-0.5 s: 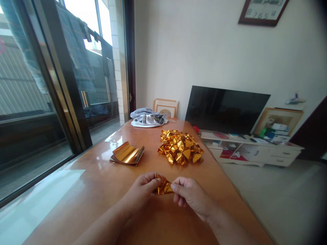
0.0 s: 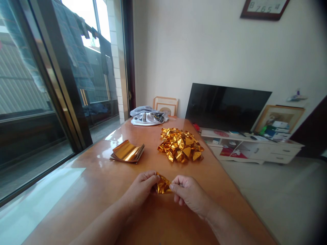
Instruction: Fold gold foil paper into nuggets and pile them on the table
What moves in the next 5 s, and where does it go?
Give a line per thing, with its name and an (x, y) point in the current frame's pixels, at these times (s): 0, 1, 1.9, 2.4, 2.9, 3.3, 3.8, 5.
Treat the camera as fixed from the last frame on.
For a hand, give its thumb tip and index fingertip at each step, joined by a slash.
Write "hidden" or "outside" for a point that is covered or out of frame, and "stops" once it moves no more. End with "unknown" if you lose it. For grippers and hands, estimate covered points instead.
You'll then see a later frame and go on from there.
folded gold foil piece: (162, 185) (164, 184) (168, 179) (172, 172) (172, 177) (170, 178) (170, 177) (166, 171)
left hand: (162, 178)/(161, 186) (164, 175)/(164, 186) (155, 168)/(157, 171) (181, 174)/(177, 171) (174, 171)/(175, 176) (168, 169)/(175, 177) (158, 159)/(171, 171) (166, 163)/(167, 172)
right hand: (170, 185)/(173, 191) (172, 183)/(174, 190) (176, 179)/(176, 185) (180, 174)/(180, 181) (179, 178)/(178, 185) (179, 179)/(179, 187) (179, 178)/(179, 186) (182, 170)/(179, 176)

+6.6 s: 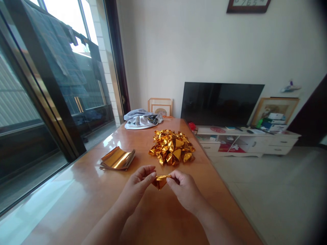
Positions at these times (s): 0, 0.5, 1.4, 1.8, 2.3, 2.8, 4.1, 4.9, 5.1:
left hand: (157, 175)/(157, 170) (161, 179)/(160, 184) (161, 180)/(160, 184) (161, 178)/(160, 182) (162, 181)/(161, 186) (162, 182)/(162, 186) (163, 179)/(162, 185) (164, 180)/(164, 186) (160, 178)/(161, 178)
right hand: (168, 179)/(168, 185) (166, 181)/(165, 184) (168, 179)/(167, 180) (168, 178)/(168, 181) (167, 180)/(166, 182) (167, 179)/(167, 183) (167, 176)/(168, 181) (168, 174)/(169, 181) (174, 169)/(173, 175)

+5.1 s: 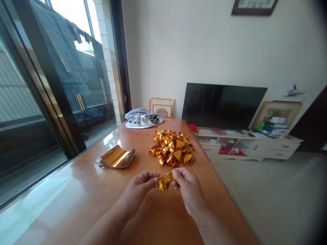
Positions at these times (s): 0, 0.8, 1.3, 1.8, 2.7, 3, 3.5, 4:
folded gold foil piece: (165, 182) (163, 186) (161, 193) (163, 188) (161, 183) (160, 184) (159, 185) (160, 190)
left hand: (160, 179)/(160, 179) (159, 180)/(157, 174) (159, 184)/(159, 175) (156, 176)/(154, 176) (159, 180)/(160, 181) (158, 179)/(159, 181) (158, 180)/(157, 184) (155, 174)/(156, 178)
right hand: (174, 171)/(172, 176) (166, 181)/(167, 187) (162, 187)/(164, 195) (164, 181)/(165, 189) (166, 183)/(165, 189) (165, 184)/(165, 190) (163, 185)/(163, 190) (162, 182)/(161, 188)

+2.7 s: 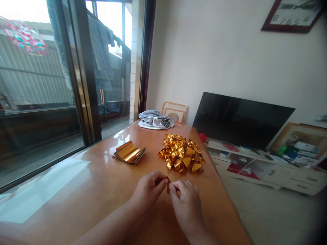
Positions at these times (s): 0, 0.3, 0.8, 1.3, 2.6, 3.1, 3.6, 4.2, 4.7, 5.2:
folded gold foil piece: (168, 185) (168, 185) (166, 186) (167, 191) (166, 178) (165, 178) (167, 178) (167, 179) (171, 179) (172, 183)
left hand: (167, 181)/(168, 183) (166, 181)/(167, 183) (166, 181)/(164, 185) (165, 175)/(165, 179) (162, 171)/(161, 173) (159, 169)/(157, 171) (161, 171)/(159, 171) (163, 171)/(159, 177) (164, 175)/(162, 176) (170, 184)/(167, 182)
right hand: (173, 186)/(172, 192) (172, 187)/(171, 193) (170, 187)/(169, 193) (170, 183)/(168, 190) (176, 178)/(172, 184) (177, 178)/(173, 185) (176, 178)/(173, 184) (176, 179)/(173, 182) (178, 182)/(177, 179) (179, 187)/(178, 183)

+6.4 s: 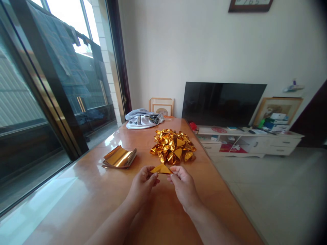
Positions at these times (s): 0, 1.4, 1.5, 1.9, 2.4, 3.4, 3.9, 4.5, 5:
left hand: (160, 173)/(157, 170) (158, 173)/(158, 168) (158, 174)/(158, 168) (159, 173)/(158, 167) (159, 173)/(159, 167) (158, 176)/(162, 170) (158, 178)/(163, 173) stops
right hand: (171, 173)/(171, 169) (167, 174)/(164, 168) (168, 174)/(164, 167) (168, 175)/(165, 166) (167, 175)/(164, 167) (168, 175)/(167, 172) (168, 175)/(164, 174) (167, 175)/(168, 175) (169, 174)/(168, 174)

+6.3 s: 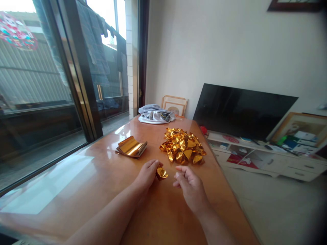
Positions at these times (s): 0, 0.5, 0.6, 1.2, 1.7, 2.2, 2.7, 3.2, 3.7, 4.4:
left hand: (161, 161)/(164, 166) (161, 159)/(166, 167) (161, 159)/(166, 167) (160, 158)/(166, 168) (161, 159)/(167, 166) (159, 157)/(168, 165) (155, 156)/(164, 162) (158, 158)/(167, 163) (157, 157)/(167, 158) (159, 157)/(167, 159)
right hand: (177, 173)/(176, 169) (171, 182)/(167, 180) (171, 181)/(168, 180) (170, 183)/(166, 183) (170, 182)/(165, 183) (170, 185)/(166, 185) (168, 179)/(167, 191) (170, 177)/(169, 188) (173, 174)/(172, 184) (174, 175)/(170, 172)

